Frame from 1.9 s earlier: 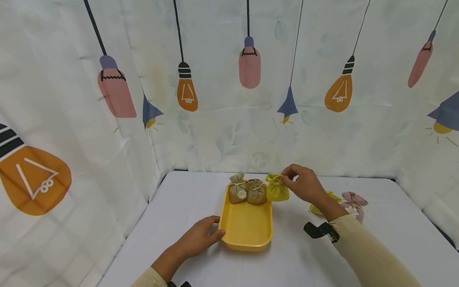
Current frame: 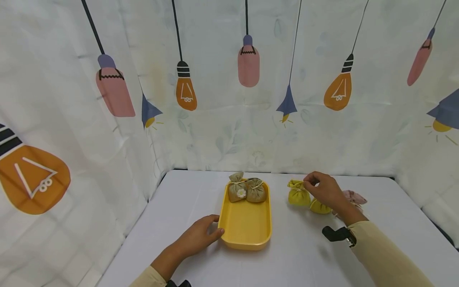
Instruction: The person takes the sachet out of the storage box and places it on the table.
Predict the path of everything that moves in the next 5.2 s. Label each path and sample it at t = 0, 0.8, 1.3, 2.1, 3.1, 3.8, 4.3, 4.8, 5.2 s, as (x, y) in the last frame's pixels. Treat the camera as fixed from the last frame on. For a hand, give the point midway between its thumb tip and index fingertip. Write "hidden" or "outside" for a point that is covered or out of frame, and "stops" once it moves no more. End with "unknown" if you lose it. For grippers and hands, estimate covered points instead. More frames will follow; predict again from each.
right hand: (300, 184) (291, 182) (282, 179) (269, 181) (257, 183) (254, 184) stops

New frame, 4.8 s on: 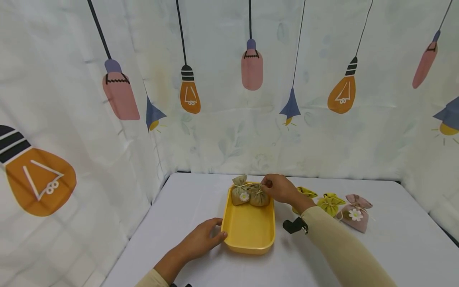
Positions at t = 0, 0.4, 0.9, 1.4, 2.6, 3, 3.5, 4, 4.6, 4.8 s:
beige drawstring sachet: (259, 195) (260, 196) (261, 191) (266, 189) (288, 199) (295, 201) (303, 204) (310, 205) (321, 209) (325, 210)
right hand: (255, 189) (255, 189) (257, 183) (263, 181) (289, 189) (296, 191) (305, 194) (314, 196) (324, 200) (327, 202)

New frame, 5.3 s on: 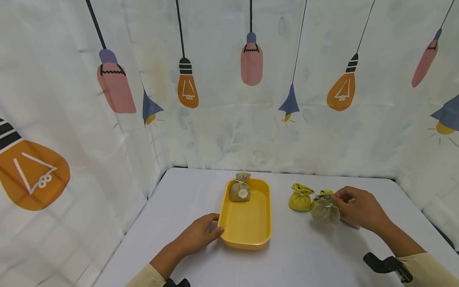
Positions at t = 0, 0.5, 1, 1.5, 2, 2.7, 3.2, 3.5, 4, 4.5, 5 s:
beige drawstring sachet: (326, 210) (331, 224) stops
right hand: (328, 201) (334, 199) (323, 196) (308, 191) (298, 187) (282, 181) (275, 179) (272, 178) (267, 177) (262, 178) (258, 178)

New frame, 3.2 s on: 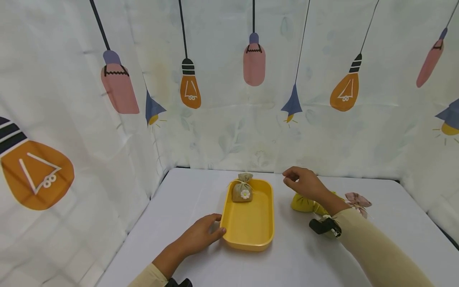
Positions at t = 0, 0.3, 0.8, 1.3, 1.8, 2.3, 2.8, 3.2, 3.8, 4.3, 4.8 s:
right hand: (278, 179) (274, 179) (270, 178) (265, 178) (260, 179) (256, 179) (252, 179) (250, 178) (246, 177) (243, 179) (243, 181)

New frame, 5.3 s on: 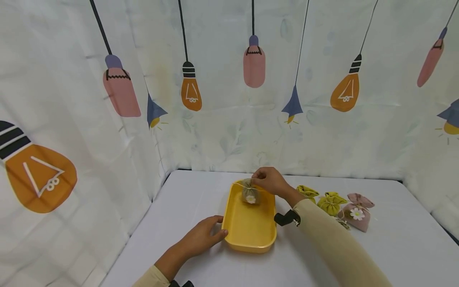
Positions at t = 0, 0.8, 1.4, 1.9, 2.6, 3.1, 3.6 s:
beige sachet with white flower: (250, 192) (266, 184) (276, 188) (283, 193) (297, 203) (304, 207) (308, 217)
right hand: (245, 182) (261, 171) (273, 175) (281, 180) (296, 189) (302, 195) unknown

